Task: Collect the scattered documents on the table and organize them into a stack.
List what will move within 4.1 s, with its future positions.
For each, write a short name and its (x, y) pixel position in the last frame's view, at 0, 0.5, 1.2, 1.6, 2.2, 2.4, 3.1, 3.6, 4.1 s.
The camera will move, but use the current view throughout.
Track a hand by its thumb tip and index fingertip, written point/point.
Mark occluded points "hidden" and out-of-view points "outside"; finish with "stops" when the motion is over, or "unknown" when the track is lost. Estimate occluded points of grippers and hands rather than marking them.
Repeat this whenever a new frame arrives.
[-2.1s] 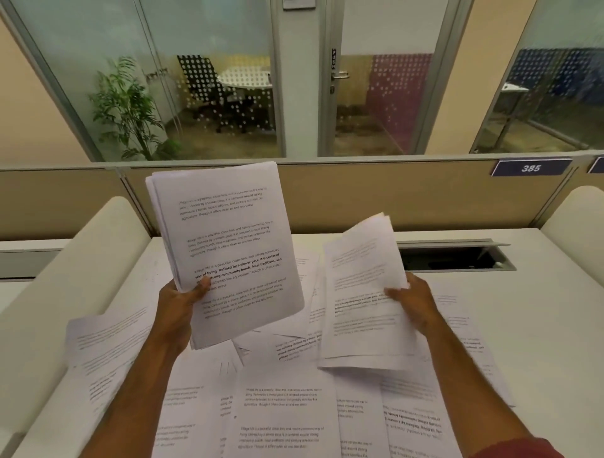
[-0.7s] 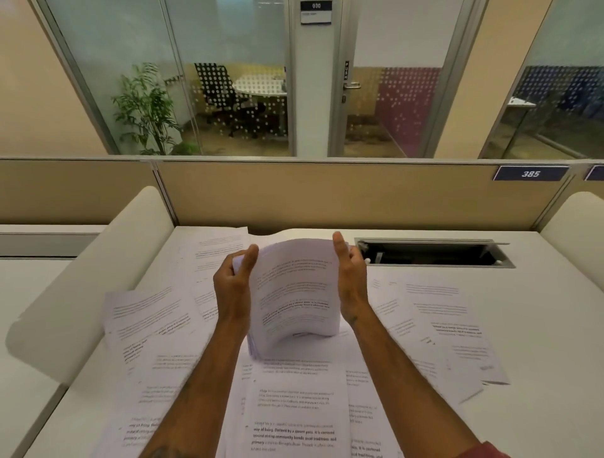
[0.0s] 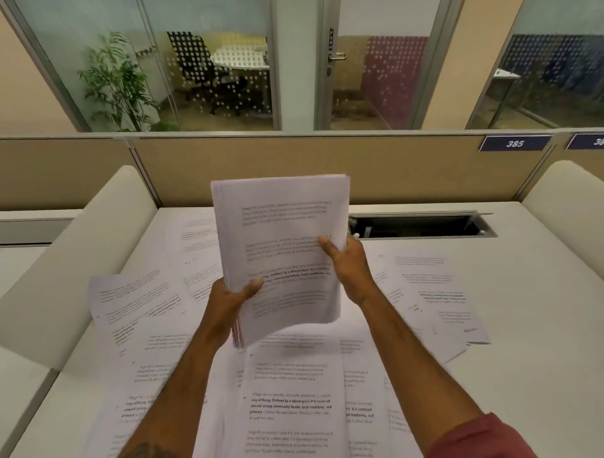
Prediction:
thick stack of printed papers: (283, 257) (238, 245) (218, 249) (210, 256) (252, 238) (263, 236) (257, 223) (295, 242) (268, 249)
bunch of printed sheets 2: (294, 397) (292, 413) (329, 417) (318, 422) (382, 406) (385, 401) (415, 254) (309, 254) hidden
left hand: (261, 280)/(257, 270) (222, 272)/(219, 265) (196, 276)/(195, 264) (193, 283)/(190, 270) (235, 264)/(233, 250) (244, 262)/(243, 249) (237, 240)/(234, 231) (252, 237)/(263, 246) (247, 270)/(242, 253)
right hand: (319, 236)/(321, 232) (303, 389)/(343, 355) (360, 396)/(377, 379) (342, 405)/(377, 391) (409, 400)/(443, 390) (415, 393)/(436, 381) (445, 238)/(441, 222) (343, 226)/(347, 213) (343, 236)/(343, 238)

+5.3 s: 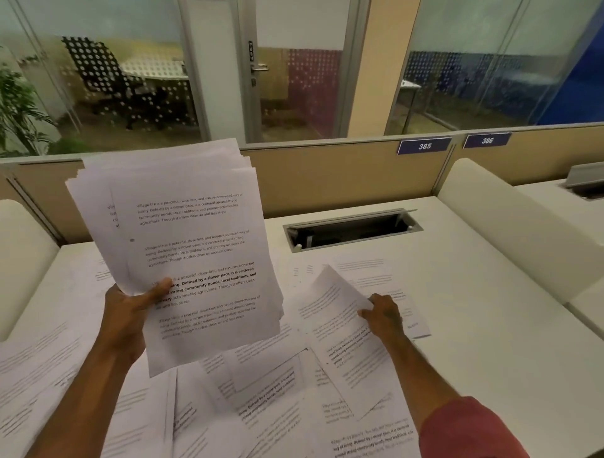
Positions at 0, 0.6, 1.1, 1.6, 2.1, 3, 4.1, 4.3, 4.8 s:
thick stack of printed papers: (184, 257) (217, 238) (226, 236) (212, 235) (209, 241) (117, 273) (241, 316) (241, 326) (246, 317)
bunch of printed sheets 3: (349, 338) (363, 303) (380, 315) (362, 285) (355, 295) (185, 322) hidden hidden hidden
left hand: (169, 284)/(163, 260) (207, 263)/(200, 241) (212, 260)/(205, 238) (199, 261)/(189, 240) (193, 266)/(184, 246) (128, 287)/(123, 274) (205, 309)/(198, 295) (198, 284)/(198, 286) (215, 300)/(193, 292)
right hand: (358, 311)/(367, 308) (370, 287)/(376, 285) (389, 298)/(410, 291) (370, 282)/(377, 282) (368, 289)/(379, 279) (299, 230)/(282, 190) (265, 297)/(276, 276) (282, 266)/(283, 263) (272, 269)/(281, 262)

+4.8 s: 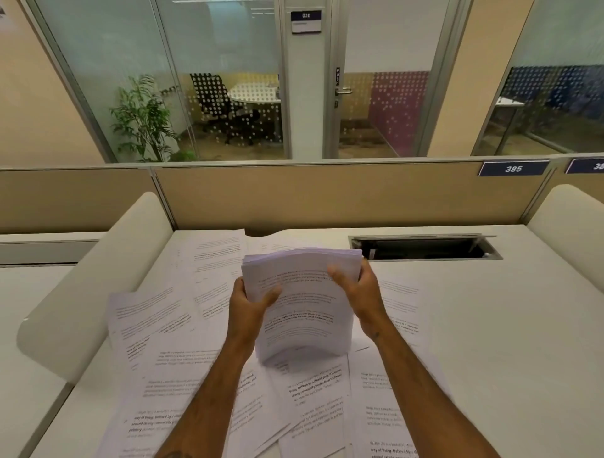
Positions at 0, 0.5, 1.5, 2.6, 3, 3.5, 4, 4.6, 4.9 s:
thick stack of printed papers: (303, 302) (300, 295) (277, 293) (275, 258) (272, 243) (267, 238) (242, 231) (201, 236) (261, 256)
bunch of printed sheets 4: (382, 406) (382, 406) (396, 439) (402, 326) (379, 324) (405, 310) (405, 250) (312, 226) (296, 247)
left hand: (280, 282)/(263, 273) (278, 310)/(265, 297) (251, 318)/(253, 307) (259, 281)/(255, 269) (263, 266)/(256, 256) (251, 260)/(248, 250) (223, 253)/(222, 244) (218, 254)/(224, 247) (208, 259)/(245, 268)
right hand: (330, 264)/(339, 260) (325, 300)/(328, 288) (397, 449)/(453, 441) (430, 326)/(437, 322) (392, 317)/(422, 317) (417, 308)/(421, 303) (395, 240)/(399, 229) (317, 228)/(314, 218) (302, 249)/(313, 232)

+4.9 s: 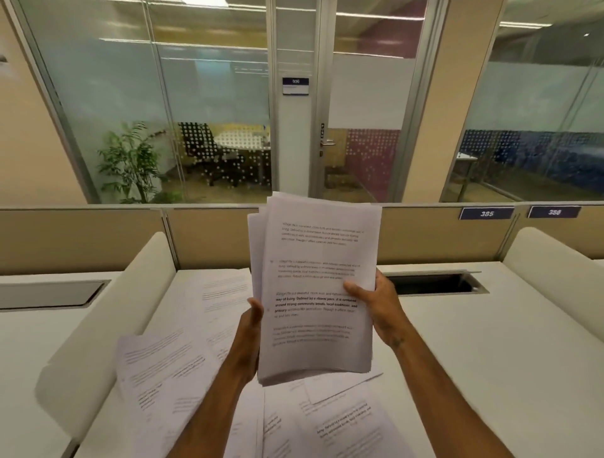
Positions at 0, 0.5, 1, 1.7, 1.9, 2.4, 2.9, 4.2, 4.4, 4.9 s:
thick stack of printed papers: (307, 293) (321, 345) (313, 341) (157, 320) (141, 316) (116, 307) (103, 311) (98, 307) (97, 307) (99, 291)
bunch of printed sheets 5: outside outside outside outside outside (210, 420) outside (225, 456) (228, 451) (276, 378)
left hand: (267, 295)/(291, 304) (304, 344)/(292, 329) (289, 358)/(282, 346) (129, 351)/(130, 342) (115, 349)/(117, 338) (90, 340)/(93, 328) (75, 345)/(80, 333) (75, 343)/(79, 330) (78, 341)/(79, 330) (79, 324)/(80, 314)
right hand: (342, 286)/(348, 270) (342, 326)/(346, 313) (339, 326)/(339, 321) (237, 394)/(269, 385) (215, 456)/(271, 421) (250, 409)/(271, 394) (202, 456)/(241, 434) (265, 428)/(290, 405) (269, 428)/(287, 396) (311, 348)/(310, 338)

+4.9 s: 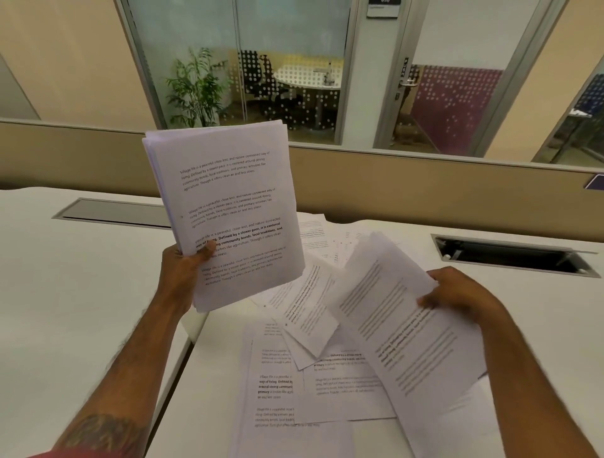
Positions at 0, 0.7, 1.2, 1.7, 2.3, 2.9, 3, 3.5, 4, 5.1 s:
thick stack of printed papers: (228, 215) (251, 203) (233, 177) (236, 185) (249, 179) (319, 217) (334, 232) (320, 279) (319, 310) (338, 243)
bunch of printed sheets 5: (406, 326) (446, 268) (319, 300) (316, 306) (385, 255) (369, 234) (358, 241) hidden hidden hidden
left hand: (214, 244)/(214, 234) (239, 232)/(237, 221) (224, 209)/(223, 200) (229, 214)/(225, 204) (238, 204)/(236, 197) (295, 241)/(298, 237) (292, 239)/(300, 241) (291, 289)/(290, 289) (277, 250)/(277, 266) (317, 257)/(313, 250)
right hand: (419, 302)/(417, 292) (455, 255)/(455, 245) (333, 282)/(340, 273) (332, 289)/(330, 272) (399, 248)/(397, 233) (399, 217)/(392, 212) (388, 223)/(388, 216) (350, 289)/(356, 274) (367, 246)/(363, 256) (400, 229)/(398, 237)

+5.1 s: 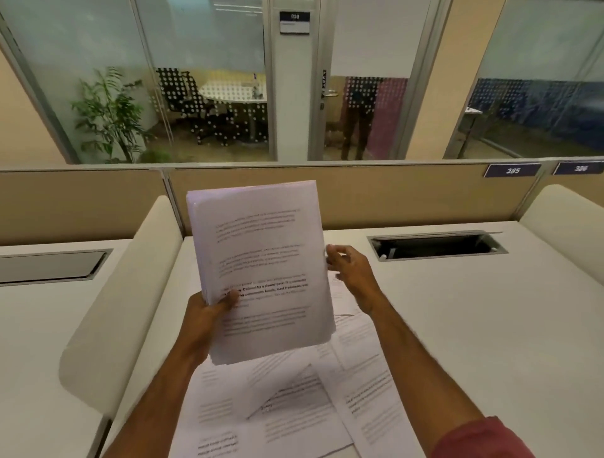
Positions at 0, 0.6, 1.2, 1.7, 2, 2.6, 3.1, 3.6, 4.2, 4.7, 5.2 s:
thick stack of printed papers: (262, 272) (230, 245) (228, 236) (220, 247) (217, 258) (208, 276) (200, 268) (228, 264) (227, 259) (212, 218) (192, 218)
bunch of printed sheets 6: hidden (316, 269) (359, 310) (360, 291) (367, 343) (372, 392) (365, 272) (250, 258) hidden hidden hidden
bunch of printed sheets 7: hidden hidden hidden hidden hidden (333, 283) hidden hidden hidden (329, 287) (330, 266)
left hand: (239, 293)/(238, 283) (217, 268)/(218, 257) (215, 259)/(213, 248) (205, 272)/(204, 261) (200, 288)/(200, 275) (186, 306)/(187, 293) (178, 291)/(178, 284) (191, 281)/(197, 273) (201, 281)/(198, 266) (198, 240)/(193, 227) (180, 241)/(173, 228)
right hand: (325, 246)/(326, 252) (323, 288)/(345, 281) (376, 316)/(394, 303) (377, 294)/(380, 288) (386, 339)/(388, 335) (386, 385)/(406, 353) (399, 270)/(396, 258) (288, 252)/(293, 246) (283, 247)/(294, 245) (332, 299)/(366, 294) (348, 274)/(354, 269)

